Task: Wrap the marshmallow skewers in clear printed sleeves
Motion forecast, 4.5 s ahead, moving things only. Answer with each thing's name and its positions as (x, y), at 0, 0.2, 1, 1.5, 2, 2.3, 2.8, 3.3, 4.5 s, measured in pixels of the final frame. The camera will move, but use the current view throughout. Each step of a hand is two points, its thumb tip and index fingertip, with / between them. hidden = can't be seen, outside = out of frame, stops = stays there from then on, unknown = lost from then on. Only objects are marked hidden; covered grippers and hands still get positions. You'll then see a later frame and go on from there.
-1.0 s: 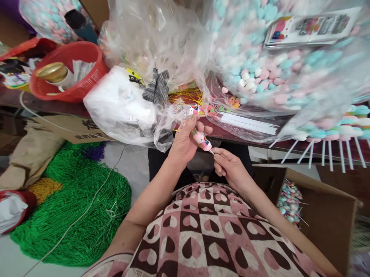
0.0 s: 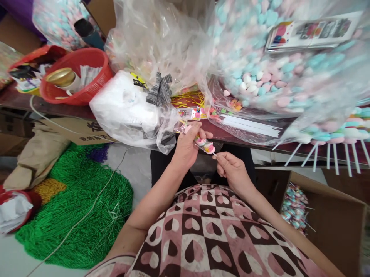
marshmallow skewer in clear printed sleeve: (199, 141) (201, 140) (200, 142) (204, 142) (204, 147) (206, 148) (202, 141) (214, 133) (218, 136)
left hand: (200, 121)/(202, 125) (206, 127)/(209, 131) (202, 127)/(208, 138) (213, 130)/(213, 139) (215, 135)/(213, 143) (219, 139)/(213, 145) (208, 126)/(209, 132) (219, 137)/(221, 135) (224, 147)/(224, 150)
right hand: (216, 155)/(213, 160) (216, 155)/(213, 160) (224, 153)/(216, 156) (215, 157)/(209, 155) (214, 160)/(211, 161) (217, 160)/(214, 163) (217, 167)/(213, 157) (224, 155)/(219, 159) (225, 149)/(222, 149)

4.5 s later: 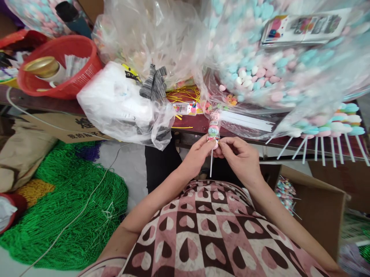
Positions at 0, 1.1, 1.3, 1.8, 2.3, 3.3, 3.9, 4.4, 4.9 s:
marshmallow skewer in clear printed sleeve: (214, 130) (216, 131) (217, 132) (222, 134) (221, 133) (227, 137) (217, 131) stops
left hand: (220, 141)/(220, 144) (221, 145)/(221, 142) (219, 146)/(222, 142) (220, 146)/(223, 142) (221, 144)/(223, 141) (222, 148)/(226, 146) (217, 141)/(214, 135) stops
right hand: (221, 143)/(217, 144) (221, 144)/(219, 146) (222, 146)/(220, 150) (224, 149)/(221, 153) (224, 145)/(222, 143) (226, 150)/(225, 153) (221, 144)/(219, 143) stops

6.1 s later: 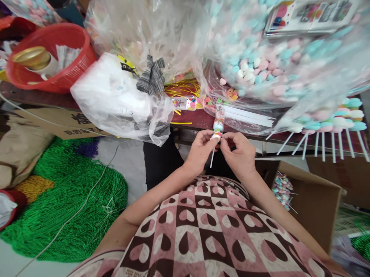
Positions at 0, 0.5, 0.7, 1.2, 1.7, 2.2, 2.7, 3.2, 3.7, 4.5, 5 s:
left hand: (220, 137)/(215, 134) (221, 137)/(215, 134) (221, 137)/(214, 133) (221, 140)/(220, 140) (219, 137)/(214, 135) (222, 140)/(215, 135) (223, 139)/(215, 135) (222, 139)/(215, 136) (219, 140)/(218, 143) (219, 139)/(216, 141) (222, 140)/(221, 141)
right hand: (223, 139)/(220, 137) (224, 138)/(221, 138) (224, 138)/(220, 138) (224, 141)/(220, 142) (221, 145)/(216, 145) (223, 139)/(219, 137) (225, 139)/(221, 138) (224, 142)/(221, 142) (224, 142)/(221, 143) (223, 144)/(219, 145) (225, 143)/(222, 146)

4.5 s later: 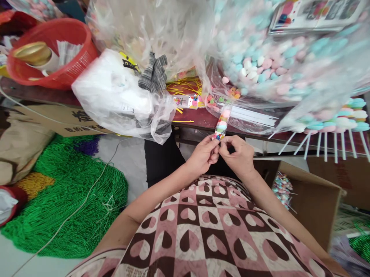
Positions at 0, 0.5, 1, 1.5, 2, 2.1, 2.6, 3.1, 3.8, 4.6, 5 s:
marshmallow skewer in clear printed sleeve: (222, 125) (224, 126) (224, 127) (227, 127) (226, 127) (229, 127) (230, 127) (231, 128) (228, 114) (222, 110) (220, 109)
left hand: (221, 138)/(218, 140) (224, 138)/(222, 140) (220, 138)/(219, 147) (227, 136)/(227, 137) (227, 137)/(227, 133) (227, 138)/(227, 132) (228, 140)/(228, 132) (226, 140)/(224, 131) (220, 132)/(219, 129) (211, 129)/(215, 129) (218, 134)/(221, 135)
right hand: (224, 143)/(220, 144) (226, 142)/(224, 145) (225, 143)/(223, 144) (229, 140)/(225, 139) (228, 140)/(226, 137) (229, 140)/(227, 138) (230, 141)/(228, 139) (229, 143)/(227, 145) (224, 145)/(222, 145) (215, 141)/(211, 143) (221, 135)/(217, 141)

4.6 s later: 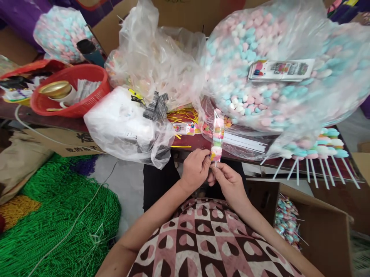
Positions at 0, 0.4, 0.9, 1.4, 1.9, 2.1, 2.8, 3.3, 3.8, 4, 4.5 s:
marshmallow skewer in clear printed sleeve: (217, 139) (216, 139) (221, 143) (211, 146) (211, 152) (208, 151) (209, 153) (228, 167) (228, 168) (227, 168) (236, 163)
left hand: (209, 157)/(212, 155) (215, 161)/(219, 161) (221, 166)/(223, 170) (219, 151)/(221, 152) (216, 151)/(215, 151) (213, 149)/(210, 148) (213, 150)/(214, 155) (228, 161)/(229, 168) (233, 183)/(226, 184) (231, 181)/(224, 183) (224, 178)/(228, 167)
right hand: (212, 168)/(209, 170) (217, 162)/(215, 167) (219, 162)/(213, 158) (215, 168)/(211, 175) (230, 161)/(225, 164) (229, 162)/(226, 162) (216, 169)/(217, 173) (238, 151)/(234, 143) (229, 155)/(226, 151) (229, 155)/(227, 153) (244, 149)/(243, 145)

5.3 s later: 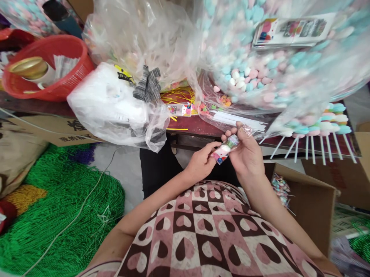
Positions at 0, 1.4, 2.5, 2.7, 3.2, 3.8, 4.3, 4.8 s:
marshmallow skewer in clear printed sleeve: (230, 144) (212, 133) (211, 129) (213, 129) (207, 128) (225, 140) (217, 131) (185, 121)
left hand: (216, 156)/(223, 145) (208, 145)/(208, 135) (211, 148)/(211, 149) (209, 147)/(211, 147) (219, 138)/(219, 134) (227, 151)/(230, 163) (213, 146)/(214, 157) (181, 135)/(187, 143)
right hand: (241, 127)/(243, 123) (205, 153)/(208, 159) (212, 151)/(212, 162) (213, 149)/(210, 157) (208, 151)/(210, 165) (234, 135)/(222, 128) (210, 133)/(211, 127) (181, 119)/(181, 117)

